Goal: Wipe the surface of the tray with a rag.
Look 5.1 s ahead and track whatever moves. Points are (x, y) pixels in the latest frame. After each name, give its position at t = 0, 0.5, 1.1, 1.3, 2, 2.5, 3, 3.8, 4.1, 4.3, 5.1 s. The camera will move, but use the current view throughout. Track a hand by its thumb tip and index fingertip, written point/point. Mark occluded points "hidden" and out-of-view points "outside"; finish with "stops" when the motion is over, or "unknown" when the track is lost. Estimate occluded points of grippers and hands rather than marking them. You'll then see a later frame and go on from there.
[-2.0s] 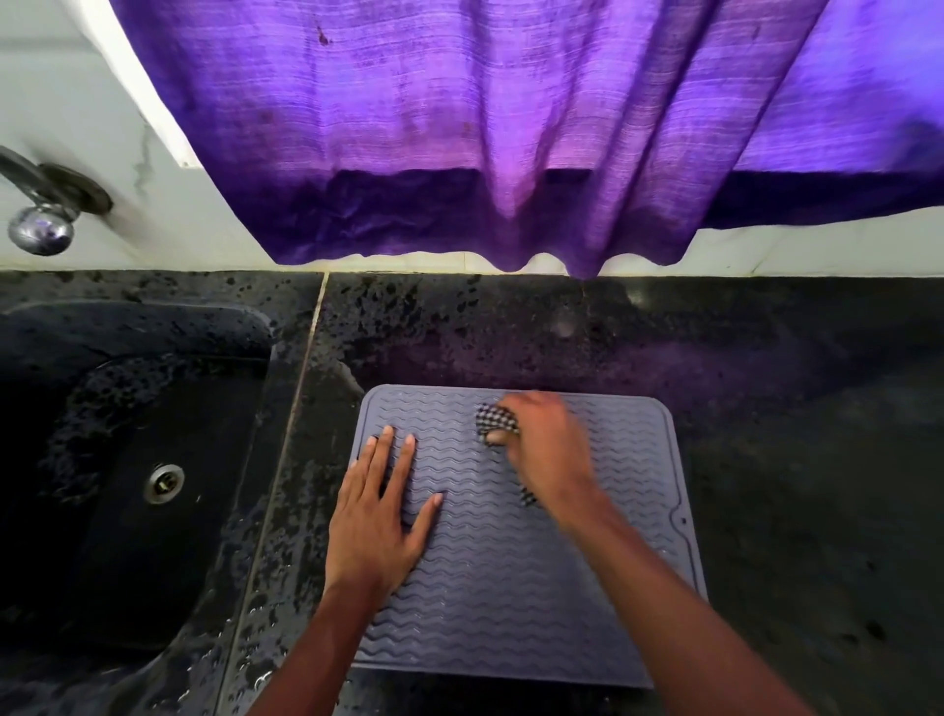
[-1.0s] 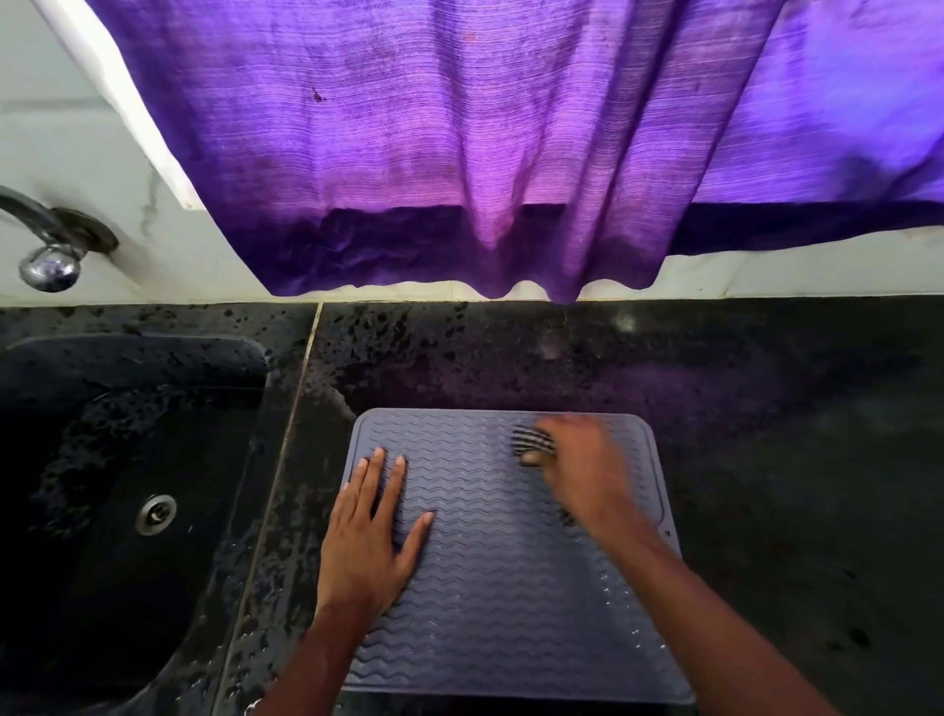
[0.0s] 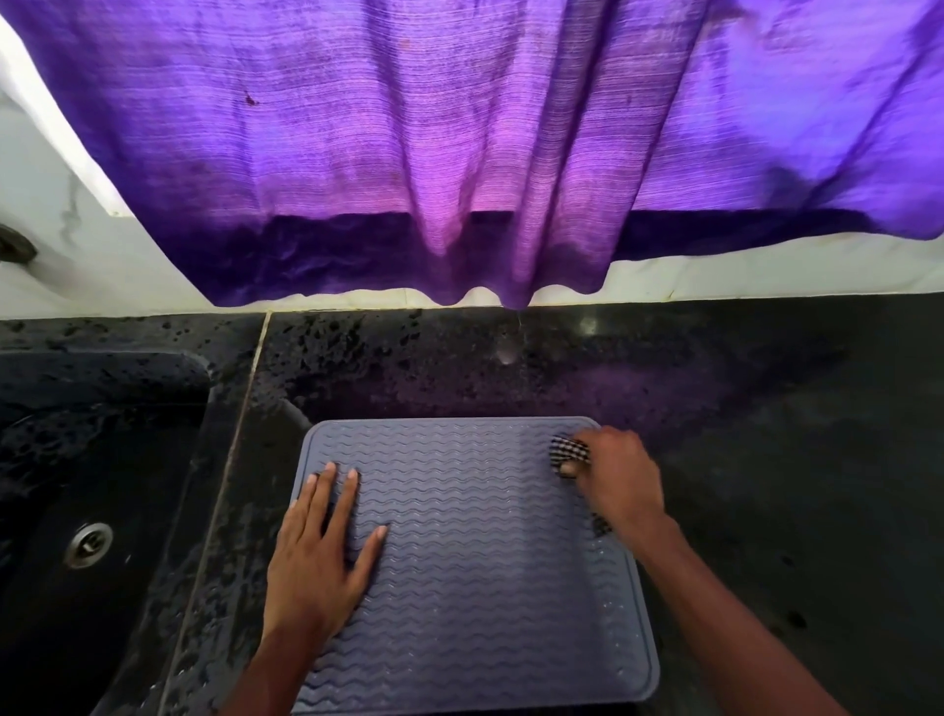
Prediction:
black-and-white checkered rag: (569, 455) (444, 479) (606, 473) (512, 463) (591, 474) (427, 488) (565, 484) (459, 498) (565, 491) (556, 484) (547, 504)
right hand: (577, 464)/(568, 445) (460, 491)/(443, 457) (625, 477)/(615, 461) (523, 485)/(512, 451) (606, 491)/(588, 458) (447, 497)/(430, 460) (578, 504)/(562, 468) (470, 511)/(455, 480) (581, 501)/(560, 474) (569, 496)/(559, 469) (566, 522)/(543, 489)

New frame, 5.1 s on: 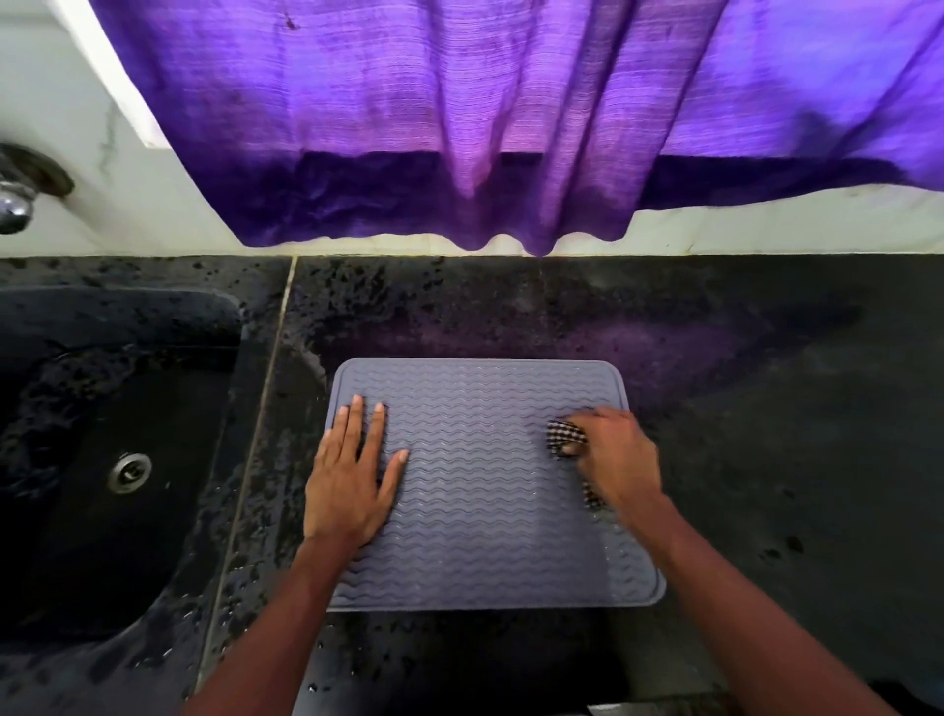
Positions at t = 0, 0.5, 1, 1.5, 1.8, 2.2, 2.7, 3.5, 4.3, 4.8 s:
black-and-white checkered rag: (566, 437) (499, 438) (626, 437) (579, 433) (600, 427) (338, 435) (434, 439) (394, 442) (390, 446) (583, 443)
left hand: (400, 451)/(373, 408) (413, 497)/(375, 426) (406, 502)/(375, 419) (385, 504)/(358, 424) (375, 506)/(347, 411) (348, 516)/(342, 394) (355, 513)/(336, 393) (371, 521)/(348, 399) (386, 522)/(347, 395) (386, 520)/(347, 394)
right hand: (584, 452)/(562, 423) (520, 455)/(500, 418) (643, 448)/(626, 426) (596, 454)/(572, 418) (611, 448)/(597, 419) (347, 435)/(335, 416) (445, 449)/(427, 418) (394, 454)/(387, 425) (404, 454)/(387, 419) (607, 466)/(580, 430)

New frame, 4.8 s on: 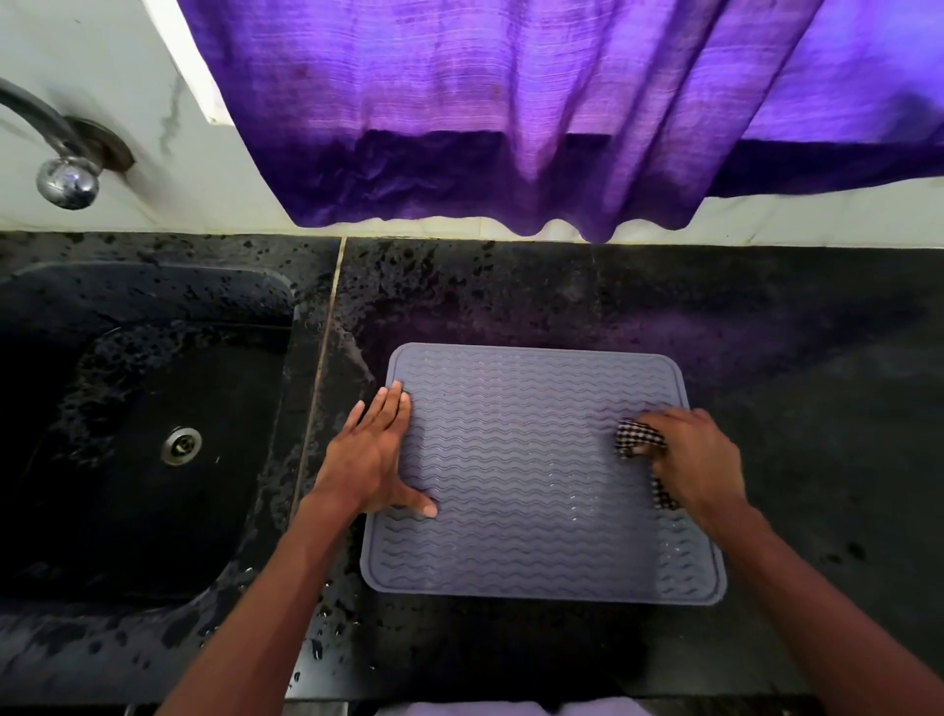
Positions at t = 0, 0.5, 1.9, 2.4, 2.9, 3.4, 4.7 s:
black-and-white checkered rag: (640, 438) (573, 427) (693, 438) (578, 439) (674, 432) (645, 434) (634, 441)
left hand: (447, 508)/(402, 380) (448, 509)/(403, 380) (456, 439)/(423, 400) (457, 440)/(422, 398) (458, 436)/(420, 398) (459, 437)/(415, 395) (424, 465)/(420, 437)
right hand: (664, 463)/(637, 426) (582, 446)/(567, 414) (710, 456)/(695, 428) (599, 457)/(584, 417) (690, 460)/(677, 422) (678, 462)/(644, 424) (615, 462)/(610, 434)

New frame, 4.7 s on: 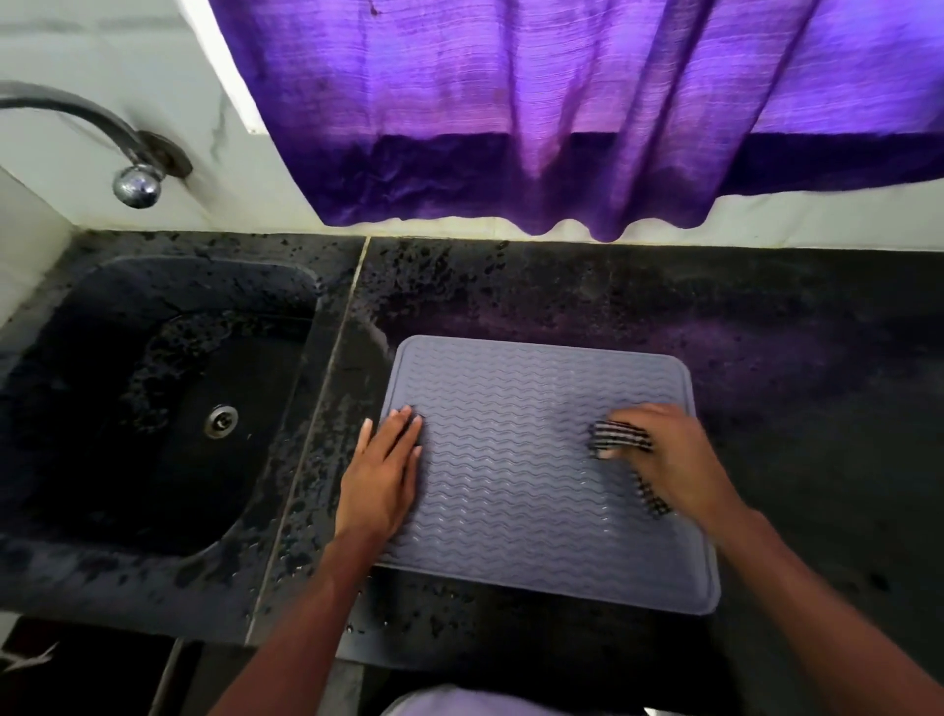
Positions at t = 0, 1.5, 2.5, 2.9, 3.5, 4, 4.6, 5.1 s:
black-and-white checkered rag: (622, 438) (413, 430) (471, 437) (643, 452) (523, 439) (686, 445) (632, 435) (604, 425)
left hand: (415, 448)/(416, 422) (382, 451)/(388, 413) (421, 435)/(418, 403) (428, 437)/(421, 401) stops
right hand: (602, 459)/(598, 430) (423, 446)/(405, 428) (486, 460)/(467, 424) (667, 479)/(636, 438) (540, 456)/(524, 423) (702, 463)/(683, 431) (648, 454)/(626, 423) (586, 440)/(589, 406)

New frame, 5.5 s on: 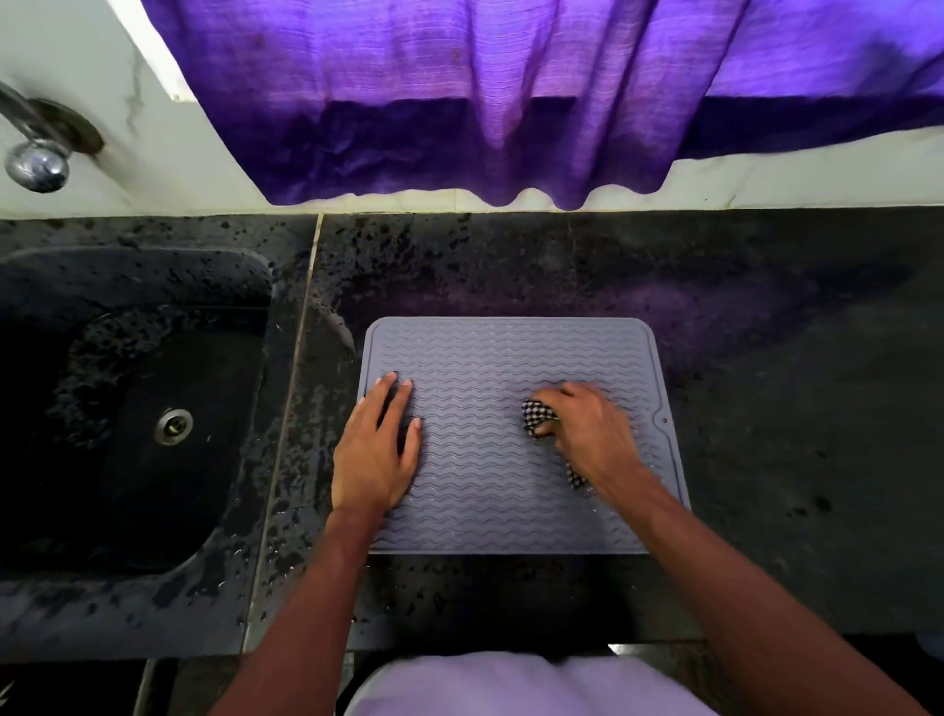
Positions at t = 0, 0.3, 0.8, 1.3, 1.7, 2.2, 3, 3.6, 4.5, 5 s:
black-and-white checkered rag: (540, 418) (642, 415) (503, 420) (662, 418) (543, 417) (683, 418) (693, 432) (406, 446) (413, 446) (488, 456)
left hand: (412, 420)/(401, 385) (413, 421)/(401, 386) (414, 420)/(402, 387) (414, 420)/(401, 387) (415, 419)/(403, 386) (415, 420)/(402, 387) (415, 420)/(402, 387) (359, 427)/(377, 387) (374, 420)/(386, 381) (372, 422)/(384, 381)
right hand: (552, 429)/(533, 398) (658, 433)/(638, 402) (527, 427)/(505, 401) (687, 440)/(668, 406) (562, 440)/(547, 402) (706, 439)/(684, 405) (714, 456)/(692, 419) (413, 459)/(397, 427) (413, 456)/(408, 432) (504, 478)/(481, 445)

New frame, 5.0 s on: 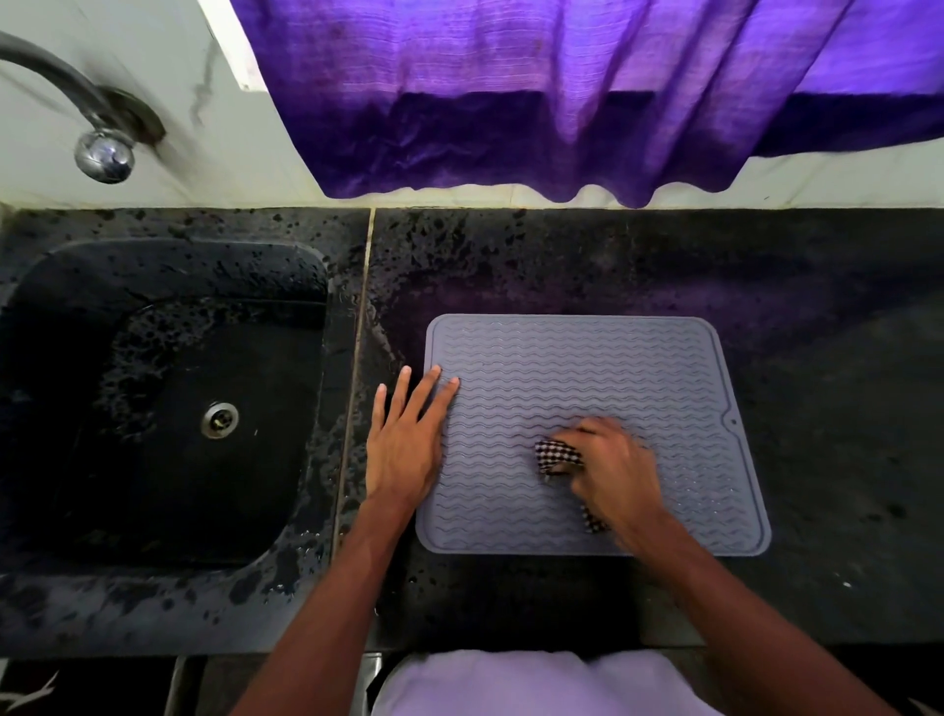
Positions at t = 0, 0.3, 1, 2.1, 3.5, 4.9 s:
black-and-white checkered rag: (559, 458) (575, 447) (630, 462) (687, 453) (656, 451) (763, 498)
left hand: (439, 421)/(448, 380) (453, 409)/(453, 382) (472, 411)/(456, 377) (473, 413)/(454, 376) (476, 414)/(457, 377) (514, 413)/(452, 372)
right hand: (576, 479)/(552, 446) (575, 457)/(565, 436) (652, 484)/(625, 452) (712, 473)/(682, 440) (677, 474)/(655, 437) (803, 531)/(764, 489)

